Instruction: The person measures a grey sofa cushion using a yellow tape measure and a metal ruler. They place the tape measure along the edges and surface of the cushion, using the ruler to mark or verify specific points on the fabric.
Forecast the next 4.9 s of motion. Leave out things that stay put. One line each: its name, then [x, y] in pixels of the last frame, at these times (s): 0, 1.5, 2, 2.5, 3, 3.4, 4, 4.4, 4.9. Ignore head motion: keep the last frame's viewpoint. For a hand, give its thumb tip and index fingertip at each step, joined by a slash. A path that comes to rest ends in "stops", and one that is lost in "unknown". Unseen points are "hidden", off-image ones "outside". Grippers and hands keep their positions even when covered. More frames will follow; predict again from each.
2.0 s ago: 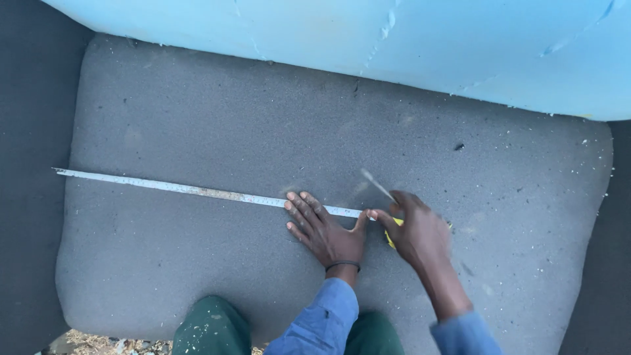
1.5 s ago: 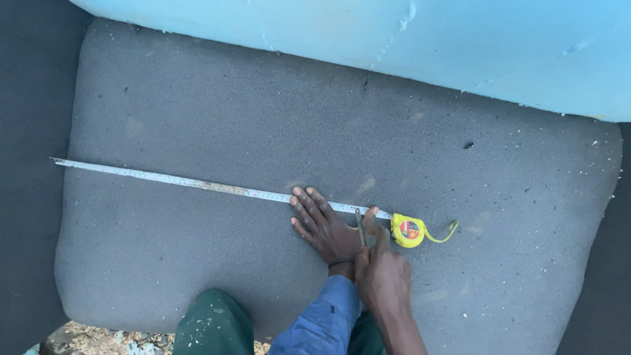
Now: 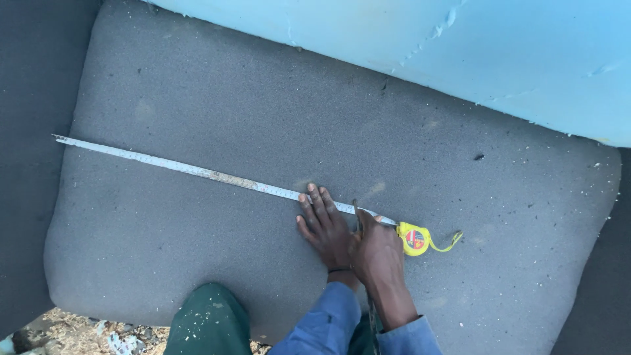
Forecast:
yellow tape measure: [413, 239] [405, 244] [404, 246] [347, 236] [351, 195] [341, 214] [315, 177] stops
thin metal ruler: [367, 274] [392, 252] [412, 261] [373, 244] [373, 222] [366, 230] [385, 229] [406, 238] [437, 243]
left hand: [348, 209]/[323, 191] [329, 219]/[329, 225] [302, 172]/[293, 183] [307, 162]/[314, 162] [382, 181]/[352, 103] [364, 206]/[358, 190] [329, 182]/[328, 179] stops
right hand: [357, 233]/[355, 213] [350, 235]/[366, 218] [390, 238]/[383, 229] [353, 224]/[348, 210] [376, 182]/[369, 194] [367, 191]/[359, 203] [387, 191]/[380, 201] [421, 197]/[397, 206] [424, 208]/[433, 198]

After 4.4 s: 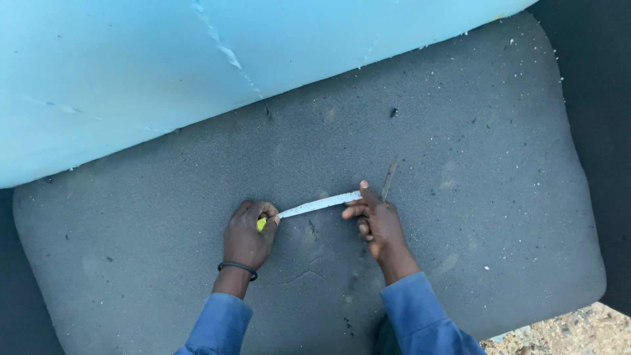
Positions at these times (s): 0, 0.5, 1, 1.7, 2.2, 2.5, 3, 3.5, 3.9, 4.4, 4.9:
yellow tape measure: [261, 224] [262, 223] [261, 223] [234, 117] [243, 119] [242, 119] [242, 118] [240, 120] [241, 119] stops
thin metal ruler: [372, 232] [401, 219] [396, 212] [401, 193] [395, 148] [378, 94] [397, 86] [385, 117] [385, 117] [385, 117] [451, 136]
left hand: [276, 221]/[275, 218] [274, 221]/[274, 218] [275, 221]/[273, 217] [249, 109]/[247, 108] [258, 110]/[255, 108] [258, 110]/[256, 107] [257, 112]/[253, 108] [250, 111]/[251, 107] [252, 112]/[251, 108] [259, 101]/[250, 105] [261, 103]/[251, 108]
right hand: [363, 184]/[351, 203] [371, 193]/[376, 177] [362, 197]/[361, 185] [374, 167]/[383, 174] [362, 137]/[364, 133] [347, 89]/[337, 78] [366, 78]/[359, 64] [370, 110]/[347, 79] [370, 114]/[344, 77] [370, 111]/[346, 76] [404, 106]/[406, 114]

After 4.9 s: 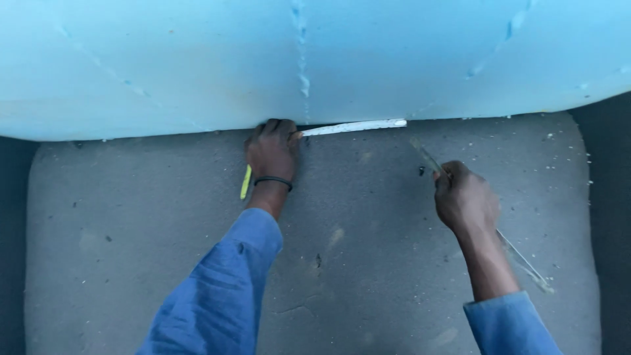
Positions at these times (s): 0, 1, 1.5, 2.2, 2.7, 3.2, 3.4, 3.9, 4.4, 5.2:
yellow tape measure: [283, 139] [281, 140] [282, 141] [377, 138] stops
thin metal ruler: [481, 214] [495, 197] [516, 225] [504, 263] [504, 259] [570, 207] [590, 189] [590, 178] [615, 173] [490, 343]
left hand: [303, 132]/[291, 133] [301, 131]/[291, 134] [304, 135]/[292, 134] [400, 133]/[387, 134] [402, 129]/[390, 128] [402, 131]/[389, 131] [401, 131]/[389, 131] [401, 132]/[391, 131] [401, 131]/[391, 130] [397, 136]/[386, 139]
right hand: [439, 172]/[438, 179] [440, 171]/[442, 175] [479, 200]/[476, 183] [496, 223]/[497, 224] [496, 223]/[498, 224] [530, 177]/[523, 187] [539, 155]/[529, 167] [532, 144]/[530, 153] [548, 143]/[549, 148] [463, 316]/[474, 331]

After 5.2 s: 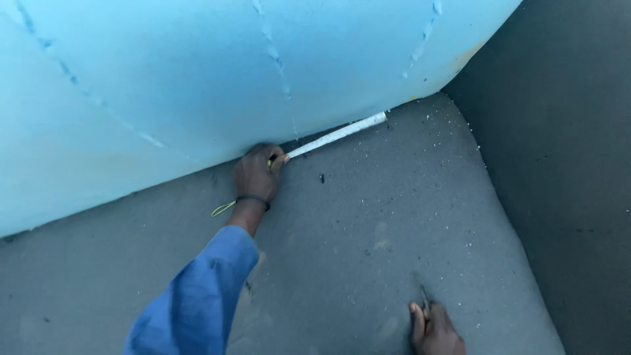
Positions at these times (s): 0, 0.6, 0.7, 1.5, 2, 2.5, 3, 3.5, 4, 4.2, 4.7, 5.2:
yellow tape measure: [269, 163] [221, 285] [223, 288] [224, 281] [226, 283] [230, 281] [227, 281] [226, 280] [222, 283] [229, 288] [322, 258] [317, 255]
thin metal ruler: [437, 330] [437, 342] [437, 338] [439, 326] [442, 331] outside [390, 319] [389, 340] outside outside [440, 352] outside
left hand: [285, 158]/[280, 163] [241, 277]/[239, 279] [241, 279]/[240, 283] [239, 276]/[237, 277] [241, 276]/[239, 279] [241, 277]/[243, 276] [242, 276]/[240, 275] [243, 278]/[240, 277] [241, 277]/[238, 276] [252, 275]/[248, 275] [335, 253]/[332, 253] [333, 251]/[331, 250]
right hand: [410, 309]/[425, 322] [411, 300]/[424, 306] [411, 301]/[423, 305] [415, 299]/[430, 310] [416, 300]/[435, 311] [412, 329]/[408, 310] [362, 303]/[348, 271] [366, 331]/[350, 298] [381, 346]/[376, 311] [426, 331]/[427, 331] [425, 315]/[425, 323] [425, 317]/[426, 329]

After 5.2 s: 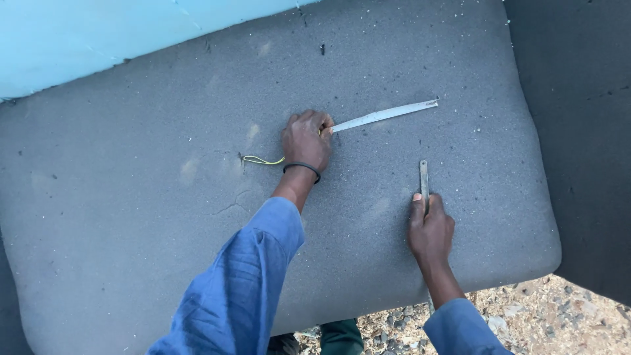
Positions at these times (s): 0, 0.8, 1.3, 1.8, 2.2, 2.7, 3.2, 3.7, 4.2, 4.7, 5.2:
yellow tape measure: [314, 134] [315, 130] [315, 131] [316, 131] [299, 160] [252, 277] [248, 277] [248, 275] [251, 277] [251, 278] [277, 272]
thin metal ruler: [428, 235] [499, 168] [497, 164] [498, 161] [464, 276] [440, 283] [439, 279] [414, 322] [410, 322] [413, 323] outside
left hand: [331, 132]/[329, 129] [331, 130]/[329, 127] [331, 130]/[329, 127] [332, 130]/[329, 128] [315, 157]/[315, 156] [268, 269]/[267, 270] [261, 267]/[262, 271] [265, 270]/[262, 271] [265, 270]/[265, 268] [266, 271]/[266, 269] [292, 262]/[293, 262]
right hand: [420, 197]/[420, 212] [469, 143]/[465, 132] [463, 145]/[456, 145] [469, 139]/[459, 139] [443, 239]/[442, 248] [422, 247]/[428, 260] [423, 246]/[431, 261] [397, 290]/[396, 276] [392, 291]/[382, 281] [392, 289]/[388, 271] [431, 337]/[423, 327]

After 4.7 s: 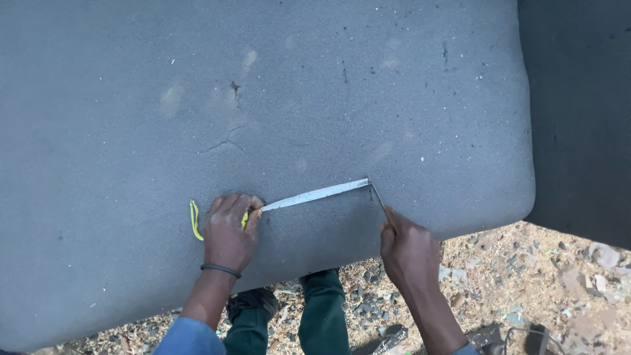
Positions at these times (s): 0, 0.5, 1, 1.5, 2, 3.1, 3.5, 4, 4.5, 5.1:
yellow tape measure: [243, 219] [273, 210] [350, 188] [349, 188] [349, 190] [349, 190] [347, 190] [327, 191] [218, 197] [218, 195]
thin metal ruler: [411, 256] [439, 294] [449, 290] [470, 268] [517, 231] [529, 248] [433, 254] [372, 246] [328, 225] [282, 220]
left hand: [259, 212]/[259, 210] [290, 201]/[291, 200] [361, 184]/[363, 183] [362, 182]/[365, 182] [363, 182]/[363, 182] [364, 183]/[364, 181] [361, 182]/[363, 181] [343, 184]/[341, 180] [236, 186]/[233, 184] [232, 185]/[229, 183]
right hand: [392, 225]/[386, 210] [426, 269]/[418, 261] [434, 267]/[424, 265] [458, 238]/[445, 237] [484, 196]/[480, 187] [499, 226]/[489, 219] [418, 218]/[415, 230] [366, 200]/[365, 213] [312, 194]/[312, 206] [273, 191]/[268, 202]

